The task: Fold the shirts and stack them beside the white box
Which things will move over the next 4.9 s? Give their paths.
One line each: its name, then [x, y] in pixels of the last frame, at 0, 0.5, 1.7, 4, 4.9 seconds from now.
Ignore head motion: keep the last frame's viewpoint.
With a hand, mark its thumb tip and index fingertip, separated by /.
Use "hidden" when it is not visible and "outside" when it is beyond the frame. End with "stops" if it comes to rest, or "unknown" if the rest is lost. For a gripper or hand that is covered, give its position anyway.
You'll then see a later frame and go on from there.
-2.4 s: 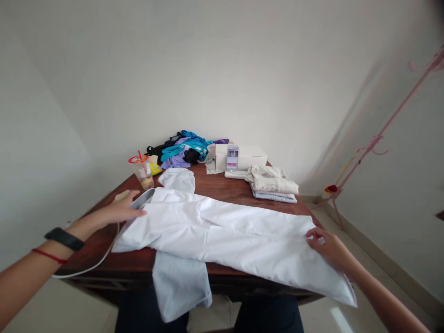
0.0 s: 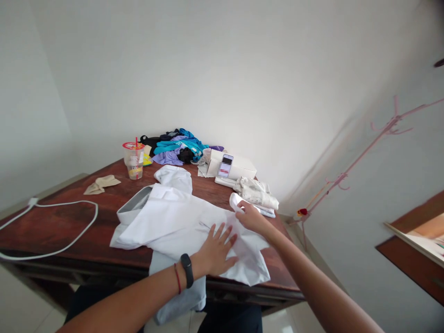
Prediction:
white trousers: [194, 229] [191, 227] [197, 230] [160, 223] [166, 212]
right hand: [238, 214]/[236, 212] [218, 224]/[216, 219] [250, 218]/[246, 217] [145, 199]/[148, 197] [193, 185]/[193, 186]

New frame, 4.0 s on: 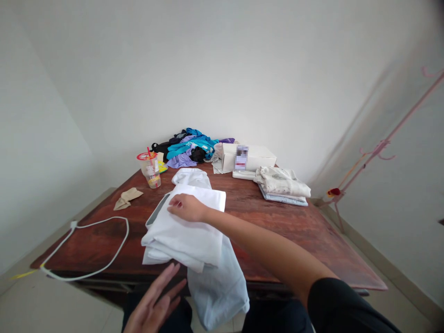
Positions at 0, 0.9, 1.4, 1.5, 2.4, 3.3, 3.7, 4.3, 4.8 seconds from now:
white trousers: [187, 229] [192, 219] [264, 229] [265, 228] [265, 238] stops
left hand: [166, 293]/[174, 267] [172, 222]/[171, 213] [235, 205]/[230, 198] [234, 202]/[225, 187] [261, 218]/[253, 201] [262, 224]/[255, 203] stops
right hand: [168, 208]/[171, 205] [214, 187]/[213, 186] [291, 220]/[292, 225] [293, 212]/[291, 210] [258, 209]/[253, 198] [256, 215]/[253, 200] [259, 213]/[254, 201] unknown

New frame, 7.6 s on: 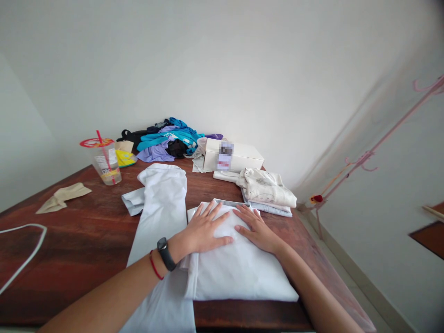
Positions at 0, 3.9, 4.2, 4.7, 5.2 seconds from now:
white trousers: [238, 259] hidden [266, 182] stops
left hand: [233, 241]/[231, 212] [206, 209]/[205, 193] [206, 209]/[205, 194] [207, 213]/[208, 198] [208, 213]/[208, 199]

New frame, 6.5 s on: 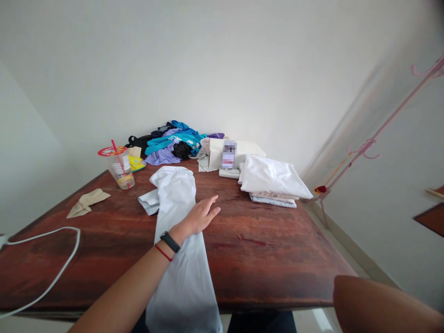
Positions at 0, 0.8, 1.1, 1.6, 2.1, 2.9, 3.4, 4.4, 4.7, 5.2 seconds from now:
pale blue button-up shirt: [182, 254] [182, 254] [180, 242] [180, 243] [186, 239] [204, 241] [202, 241] [211, 226] [211, 231] [211, 238]
left hand: [218, 208]/[218, 196] [217, 204]/[220, 202] [198, 200]/[186, 187] [185, 198]/[178, 189] [185, 184]/[186, 184] [221, 211]/[221, 191] [224, 218]/[223, 203] [169, 172]/[178, 173] [168, 178]/[175, 178] [221, 212]/[221, 216]

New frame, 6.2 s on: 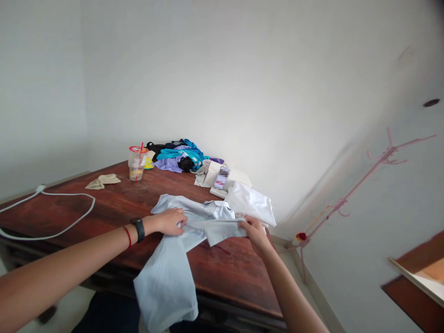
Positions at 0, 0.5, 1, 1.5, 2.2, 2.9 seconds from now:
pale blue button-up shirt: [189, 236] [197, 241] [208, 231] [203, 245] [212, 263] [209, 266]
left hand: [181, 230]/[180, 228] [178, 244]/[187, 233] [157, 207]/[166, 211] [173, 235]/[189, 232] [166, 246]/[167, 256] [181, 218]/[181, 207]
right hand: [240, 224]/[245, 228] [264, 209]/[269, 209] [284, 213]/[287, 211] [229, 247]/[222, 238] [260, 248]/[260, 255] [243, 236]/[240, 229]

